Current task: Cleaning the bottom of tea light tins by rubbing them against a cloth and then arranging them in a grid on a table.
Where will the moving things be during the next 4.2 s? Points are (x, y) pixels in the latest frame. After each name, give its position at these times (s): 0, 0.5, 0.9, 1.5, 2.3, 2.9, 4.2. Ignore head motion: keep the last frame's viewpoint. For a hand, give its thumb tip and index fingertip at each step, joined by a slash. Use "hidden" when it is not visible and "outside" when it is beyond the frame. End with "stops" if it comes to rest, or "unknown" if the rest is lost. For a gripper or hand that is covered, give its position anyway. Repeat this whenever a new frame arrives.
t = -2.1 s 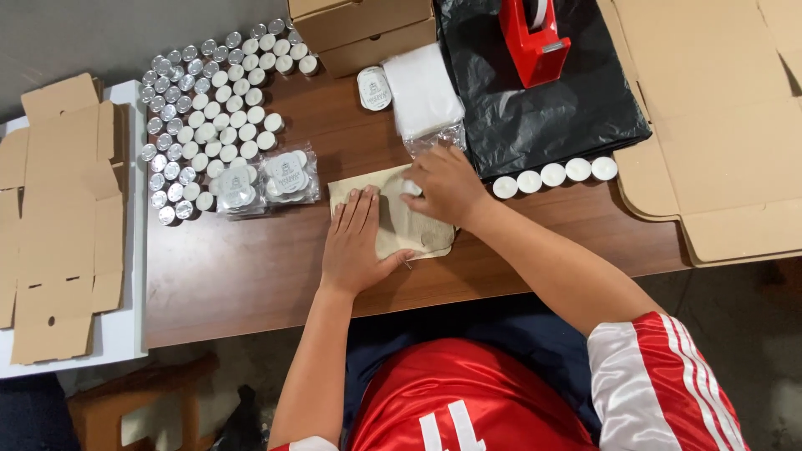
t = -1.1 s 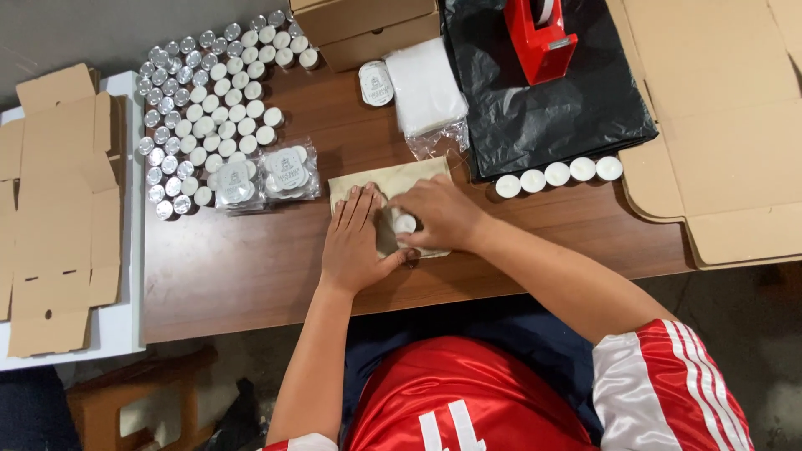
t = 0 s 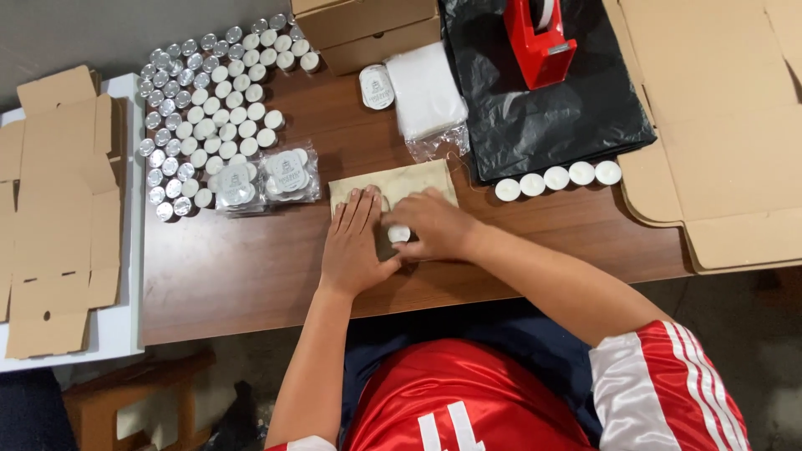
white tea light in a metal tin: (399, 233) (400, 224) (401, 226) (407, 200) (412, 198) (413, 195) (407, 192)
right hand: (395, 246)/(382, 222) (396, 235)/(390, 216) (397, 237)/(390, 220) (399, 211)/(396, 195) (403, 211)/(399, 192) (408, 205)/(398, 190) (403, 199)/(398, 185)

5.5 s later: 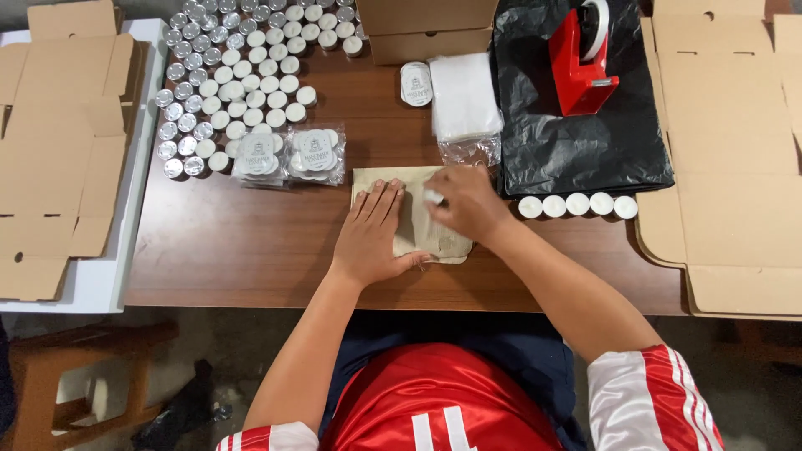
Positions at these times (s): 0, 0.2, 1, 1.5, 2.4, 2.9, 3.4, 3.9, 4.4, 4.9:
white tea light in a metal tin: (434, 197) (423, 220) (440, 191) (438, 189) (429, 206) (417, 219) (423, 197) (415, 217) (421, 201) (421, 203)
right hand: (426, 203)/(422, 190) (417, 229)/(413, 215) (449, 188)/(436, 168) (454, 181)/(432, 173) (426, 214)/(421, 202) (414, 227)/(413, 208) (420, 205)/(418, 186) (415, 225)/(413, 208) (418, 208)/(425, 198) (420, 217)/(421, 193)

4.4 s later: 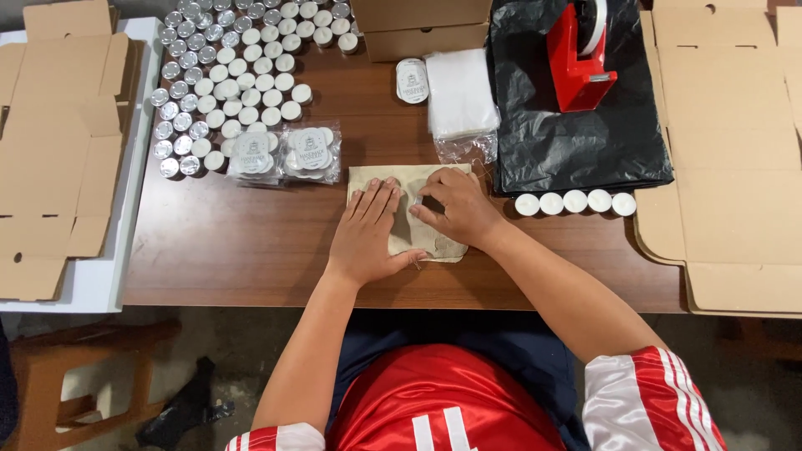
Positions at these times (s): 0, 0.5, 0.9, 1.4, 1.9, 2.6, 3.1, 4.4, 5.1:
right hand: (414, 206)/(422, 196) (416, 215)/(417, 192) (412, 210)/(413, 194) (412, 220)/(418, 200) stops

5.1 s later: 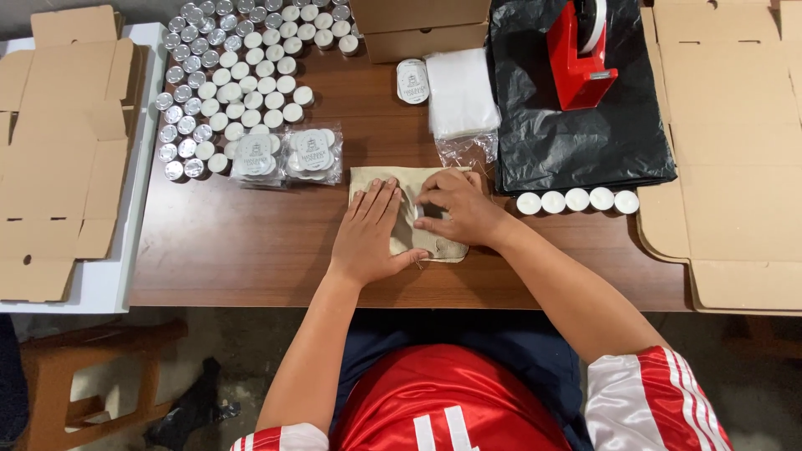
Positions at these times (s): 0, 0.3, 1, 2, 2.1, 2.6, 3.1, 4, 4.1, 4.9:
white tea light in a metal tin: (419, 210) (421, 206) (418, 210) (450, 211) (444, 214) (590, 242) (627, 224) stops
left hand: (427, 259)/(398, 192) (429, 258)/(398, 193) (426, 259)/(398, 192) (425, 255)/(398, 189) (426, 257)/(398, 190) (426, 258)/(399, 192) (425, 254)/(401, 190) (313, 113)/(313, 100) (295, 100)/(294, 86) (222, 105)/(229, 83)
right hand: (414, 222)/(420, 205) (418, 204)/(419, 193) (414, 227)/(418, 200) (457, 228)/(441, 193) (450, 231)/(437, 200) (583, 250)/(596, 233) (636, 227)/(638, 224) (454, 255)/(456, 234) stops

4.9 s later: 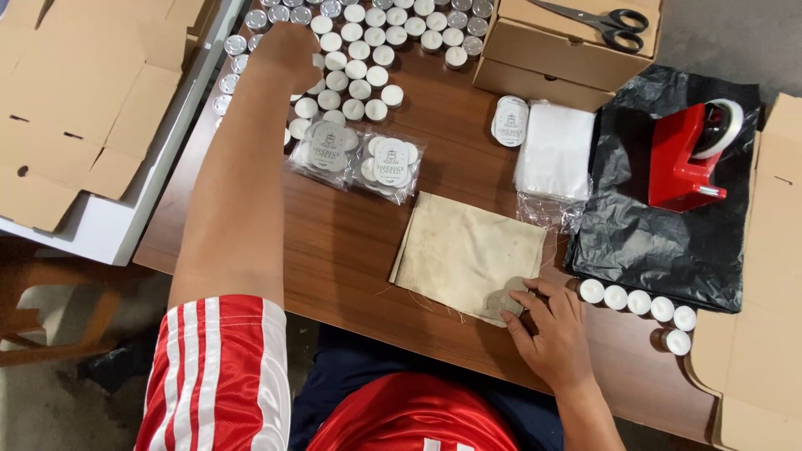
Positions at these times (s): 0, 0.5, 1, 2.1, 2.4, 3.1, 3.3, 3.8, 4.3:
white tea light in a metal tin: (317, 60) (492, 259) (494, 264) (485, 242) (495, 230) (477, 256) (489, 236) (493, 238) (473, 247)
left hand: (302, 71)/(315, 49) (486, 268)/(504, 250) (472, 289)/(476, 221) (474, 313)/(477, 210) (475, 316)/(476, 212) (471, 310)/(476, 211) (473, 315)/(475, 211) (474, 318)/(476, 209) (466, 298)/(466, 208)
right hand: (506, 312)/(513, 294) (509, 309)/(517, 292) (497, 286)/(506, 261) (474, 247)/(477, 228) (488, 239)/(496, 219) (463, 261)/(467, 240) (477, 244)/(483, 223) (485, 242)/(491, 224) (468, 261)/(478, 233)

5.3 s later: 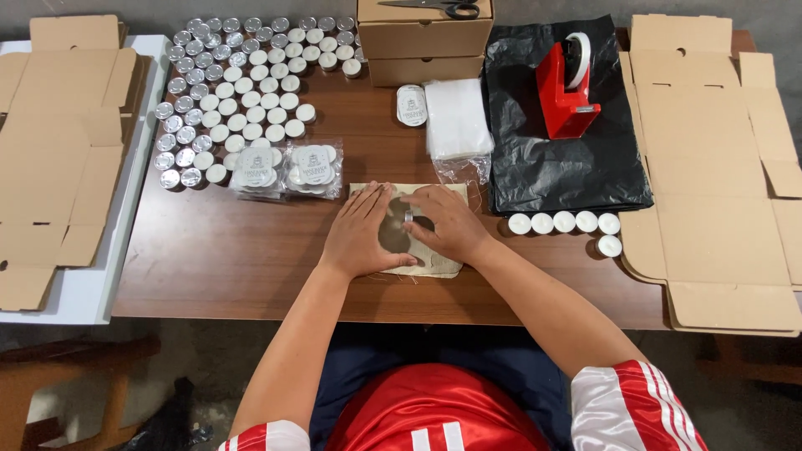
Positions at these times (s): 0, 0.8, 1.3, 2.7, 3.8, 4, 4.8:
right hand: (404, 225)/(402, 203) (403, 228)/(406, 203) (409, 218)/(408, 205) (405, 231)/(405, 211) (406, 225)/(410, 202) (404, 236)/(408, 221) (411, 214)/(408, 204)

